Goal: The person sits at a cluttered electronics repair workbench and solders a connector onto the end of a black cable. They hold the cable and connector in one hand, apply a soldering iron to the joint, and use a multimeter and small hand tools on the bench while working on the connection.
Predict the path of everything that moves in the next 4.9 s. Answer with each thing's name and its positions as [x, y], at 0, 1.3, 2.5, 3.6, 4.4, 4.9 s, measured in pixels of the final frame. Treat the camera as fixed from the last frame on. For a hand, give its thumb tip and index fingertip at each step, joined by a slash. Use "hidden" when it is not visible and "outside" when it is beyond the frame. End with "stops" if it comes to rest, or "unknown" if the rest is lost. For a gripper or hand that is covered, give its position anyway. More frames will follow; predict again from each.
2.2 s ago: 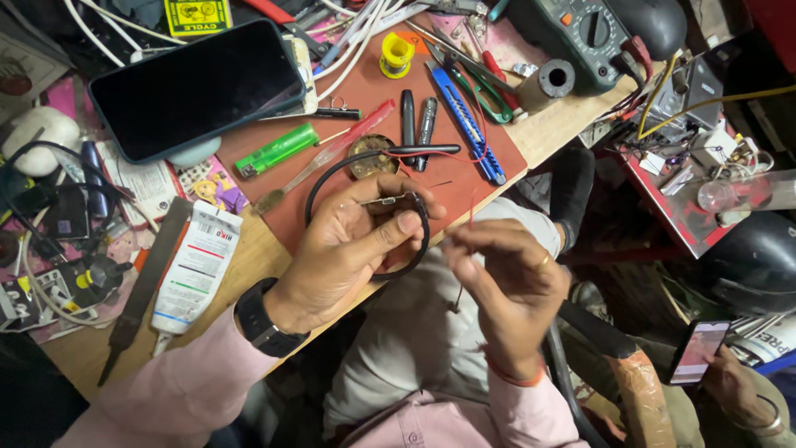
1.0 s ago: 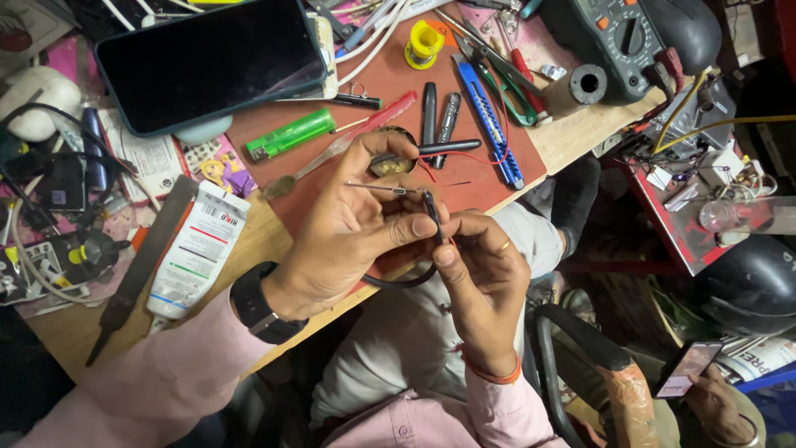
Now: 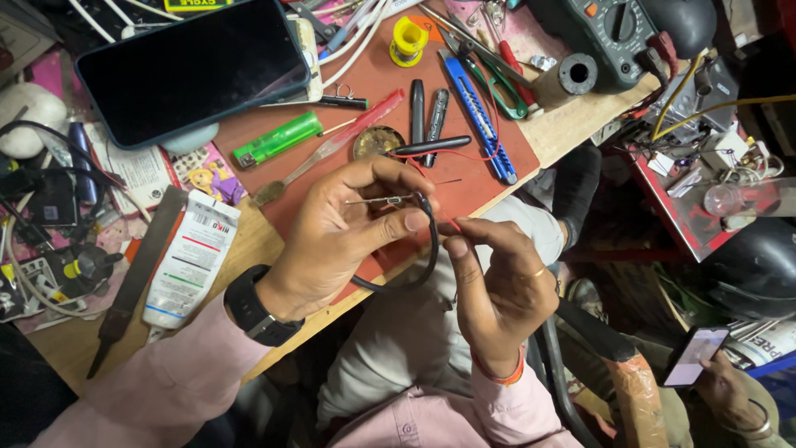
left hand: [416, 222]/[420, 191] [419, 235]/[424, 219] [419, 219]/[446, 202] [424, 231]/[431, 209] stops
right hand: [455, 237]/[469, 217] [458, 240]/[468, 227] [450, 237]/[459, 237] [450, 232]/[458, 236] [447, 234]/[461, 237] [444, 239]/[458, 232]

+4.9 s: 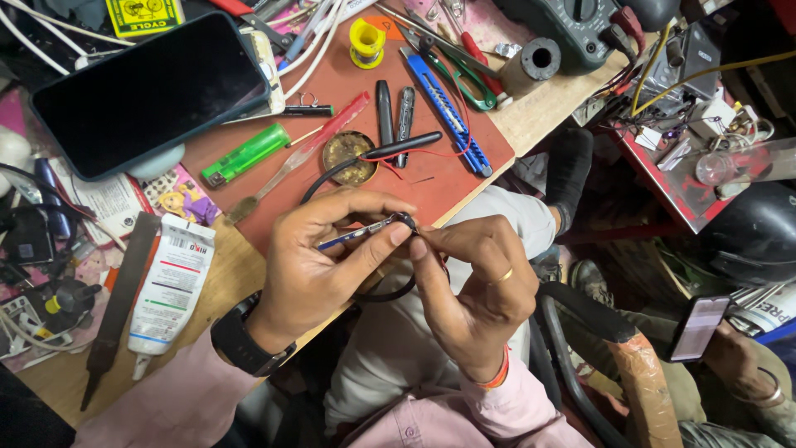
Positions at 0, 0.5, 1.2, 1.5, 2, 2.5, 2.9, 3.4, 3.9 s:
thin red earphone wire: [420, 233] [421, 235] [421, 233] [415, 231] [434, 295] [431, 298] stops
right hand: [417, 240]/[428, 233] [420, 243]/[434, 236] [416, 240]/[438, 245] [413, 243]/[425, 238] [415, 241]/[429, 229] [422, 247]/[434, 229] [426, 246]/[462, 214] stops

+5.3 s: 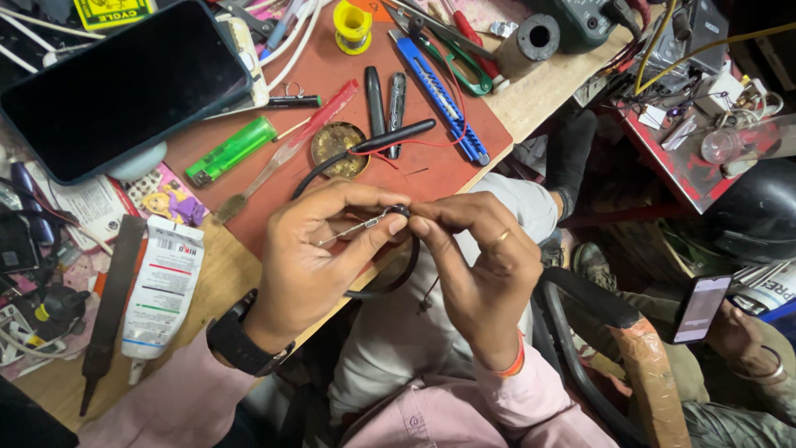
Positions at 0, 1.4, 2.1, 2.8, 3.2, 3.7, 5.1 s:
thin red earphone wire: [432, 287] [428, 291] [417, 215] [412, 224] [416, 227] [415, 227] hidden
long metal tweezers: [437, 26] [437, 26] [437, 26] [437, 26] [437, 26] [437, 26] [615, 50]
left hand: [393, 226]/[397, 202] [396, 226]/[402, 199] [397, 219]/[401, 197] [392, 220]/[398, 203] [394, 226]/[402, 210] [395, 231]/[400, 209] [357, 217]/[374, 212]
right hand: [417, 220]/[428, 207] [427, 217]/[435, 212] [424, 222]/[433, 208] [423, 233]/[426, 211] [418, 236]/[431, 219] [415, 237]/[428, 222] [613, 43]/[644, 31]

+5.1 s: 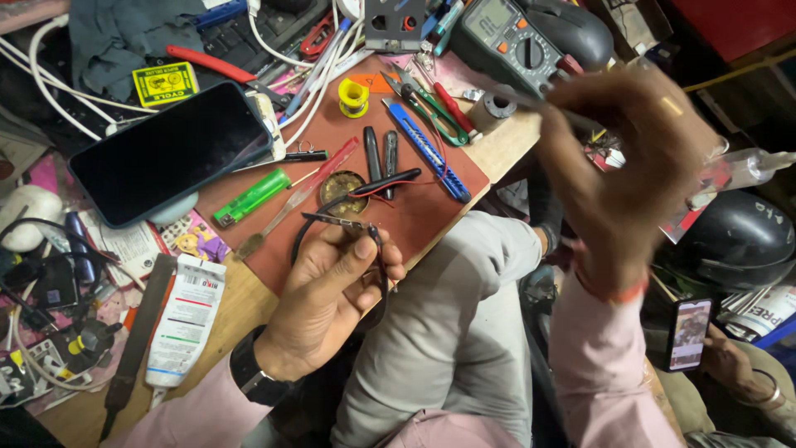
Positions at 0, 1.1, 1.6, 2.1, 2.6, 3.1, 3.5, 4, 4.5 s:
long metal tweezers: [547, 109] [468, 297] [471, 296] [480, 297] [464, 306] [476, 299] [479, 300] [473, 305] [471, 305]
left hand: [361, 245]/[375, 241] [382, 250]/[388, 243] [384, 253]/[385, 245] [390, 254]/[394, 247] stops
right hand: [544, 105]/[562, 97] [424, 275]/[442, 266] [425, 276]/[440, 264] [431, 282]/[438, 265] [423, 279]/[426, 265] [432, 282]/[437, 263] [438, 283]/[435, 262] [433, 274]/[441, 266] [427, 277]/[438, 266]

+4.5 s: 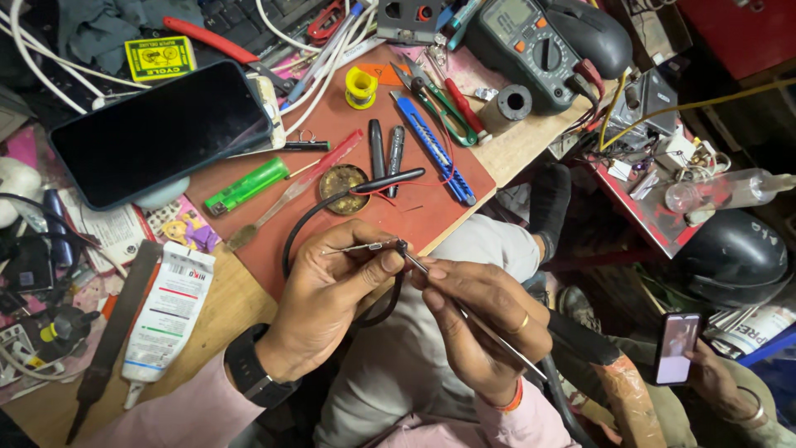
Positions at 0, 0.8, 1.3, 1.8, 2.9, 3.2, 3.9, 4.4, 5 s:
right hand: [429, 283]/[442, 272] [435, 281]/[439, 268] [435, 280]/[441, 266] [429, 283]/[441, 267] [432, 275]/[435, 261] [429, 271]/[432, 257] [431, 277]/[438, 258] [427, 278]/[447, 264] [428, 272]/[441, 259]

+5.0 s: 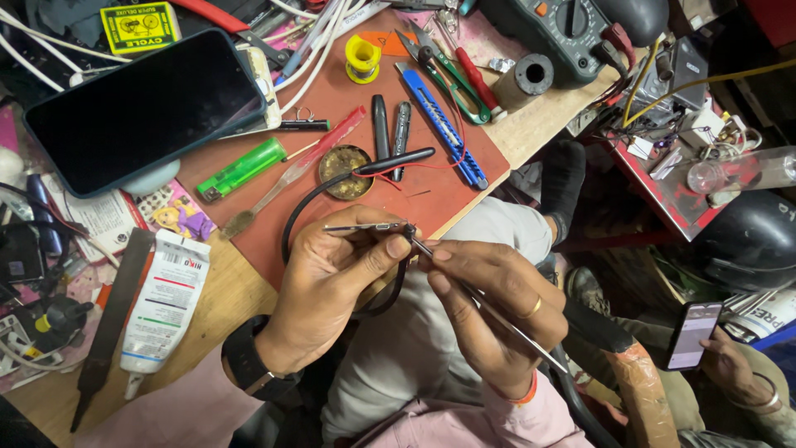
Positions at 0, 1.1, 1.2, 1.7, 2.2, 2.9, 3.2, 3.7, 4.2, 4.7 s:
long metal tweezers: [488, 305] [491, 309] [490, 310] [512, 298] [570, 222] [444, 74] stops
small thin needle: [420, 193] [420, 193] [420, 193] [420, 193] [420, 193] [416, 200] [444, 201] [413, 231] [423, 238] [421, 239]
right hand: [435, 266]/[449, 253] [437, 265]/[445, 254] [436, 266]/[447, 256] [453, 276]/[474, 252] [509, 227]/[563, 206] [429, 207]/[429, 192] [468, 209]/[483, 209] [449, 232]/[472, 229] [445, 225]/[466, 217] [425, 244]/[451, 259]

